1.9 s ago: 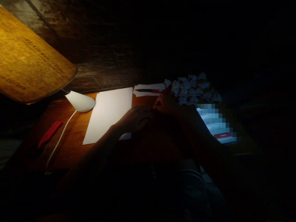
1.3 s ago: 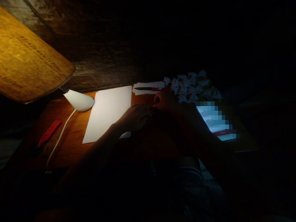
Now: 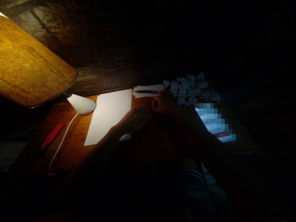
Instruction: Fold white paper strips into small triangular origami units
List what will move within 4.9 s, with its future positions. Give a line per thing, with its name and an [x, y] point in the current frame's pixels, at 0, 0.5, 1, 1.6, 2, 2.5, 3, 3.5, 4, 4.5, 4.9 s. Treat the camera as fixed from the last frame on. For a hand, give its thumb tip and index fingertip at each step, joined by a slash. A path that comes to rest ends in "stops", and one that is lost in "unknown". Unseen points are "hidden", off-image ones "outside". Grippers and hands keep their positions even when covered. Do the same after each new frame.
small folded white paper piece: hidden [151, 115] [152, 115] [152, 114] [152, 114] [151, 115] [151, 116] [151, 115] [151, 115] [148, 112] [142, 106]
left hand: [144, 120]/[151, 119] [144, 119]/[152, 119] [145, 120]/[152, 119] [145, 120]/[152, 119] [144, 120]/[152, 120] [144, 119]/[153, 119] [144, 119]/[152, 119] [142, 120]/[151, 120] [144, 120]/[151, 119] [142, 116]/[149, 114] [143, 107]/[139, 110]
right hand: [153, 112]/[152, 108] [153, 111]/[152, 107] [153, 111]/[152, 107] [153, 111]/[152, 107] [153, 111]/[152, 107] [154, 111]/[152, 107] [153, 111]/[152, 107] [153, 111]/[152, 108] [154, 110]/[152, 108] [153, 112]/[150, 108] [142, 112]/[146, 107]

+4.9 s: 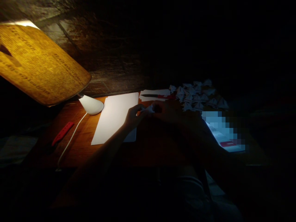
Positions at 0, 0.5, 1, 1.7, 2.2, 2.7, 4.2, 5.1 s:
small folded white paper piece: [149, 110] [148, 109] [149, 110] [147, 111] [147, 107] [142, 108] [143, 109] [143, 113]
left hand: [150, 111]/[146, 113] [149, 109]/[145, 113] [149, 111]/[143, 115] [146, 108]/[142, 114] [144, 107]/[144, 107] [141, 105]/[140, 105] [146, 108]/[144, 112] [151, 116]/[145, 119]
right hand: [149, 115]/[153, 110] [147, 111]/[152, 110] [145, 113]/[154, 111] [147, 116]/[149, 112] [147, 113]/[147, 108] [149, 109]/[147, 108] [146, 113]/[148, 107] [145, 114]/[149, 114]

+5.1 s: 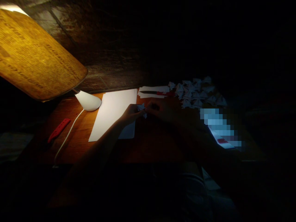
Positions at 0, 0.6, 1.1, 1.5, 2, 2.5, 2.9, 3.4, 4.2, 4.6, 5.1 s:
small folded white paper piece: [142, 109] [145, 103] [144, 103] [144, 106] [144, 106] [144, 105] [144, 105] [145, 105] stops
left hand: [149, 112]/[144, 115] [149, 109]/[144, 110] [148, 106]/[144, 109] [147, 106]/[144, 109] [147, 105]/[142, 110] [147, 108]/[143, 102] [146, 108]/[142, 106] [147, 110]/[142, 107] [146, 111]/[145, 108] stops
right hand: [144, 110]/[148, 111] [146, 108]/[149, 103] [149, 105]/[143, 98] [150, 108]/[145, 105] [148, 109]/[148, 108] stops

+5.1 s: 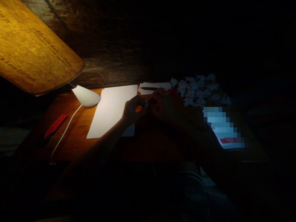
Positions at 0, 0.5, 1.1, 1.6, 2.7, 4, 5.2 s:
left hand: [145, 108]/[145, 106] [145, 109]/[146, 106] [146, 109]/[147, 107] [147, 109]/[148, 107] [150, 106]/[144, 105] [151, 109]/[144, 107] [148, 107]/[143, 101]
right hand: [150, 106]/[149, 104] [150, 106]/[149, 105] [149, 107]/[150, 106] [149, 107]/[150, 106] [146, 102]/[151, 89] [145, 104]/[147, 97] [150, 104]/[149, 105]

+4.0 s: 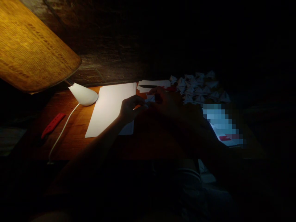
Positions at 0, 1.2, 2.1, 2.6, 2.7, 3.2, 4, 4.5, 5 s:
small folded white paper piece: [150, 99] [144, 100] [144, 101] [146, 100] stops
left hand: [150, 107]/[143, 104] [147, 105]/[142, 99] stops
right hand: [144, 102]/[147, 94] [149, 102]/[149, 103] [147, 102]/[146, 100] [145, 102]/[145, 101] [146, 102]/[146, 101] stops

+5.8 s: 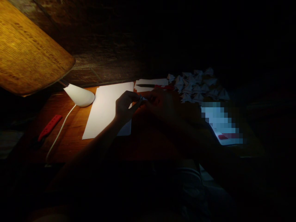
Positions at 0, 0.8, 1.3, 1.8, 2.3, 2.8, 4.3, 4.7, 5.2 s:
small folded white paper piece: [143, 99] [143, 101] [143, 101] [143, 105] [143, 105] [144, 106] [140, 99] [141, 101] [140, 101]
left hand: [144, 102]/[137, 98] [145, 104]/[138, 100] [142, 103]/[140, 104] [144, 105]/[142, 107] [142, 104]/[140, 105] [144, 107]/[139, 109] [140, 99]/[138, 95] [138, 99]/[131, 100] [140, 100]/[134, 101]
right hand: [143, 101]/[145, 102] [142, 102]/[146, 104] [144, 100]/[147, 102] [143, 104]/[148, 105] [143, 102]/[147, 104] [143, 107]/[149, 106] [139, 98]/[148, 105] [140, 94]/[144, 102] [141, 102]/[147, 106]

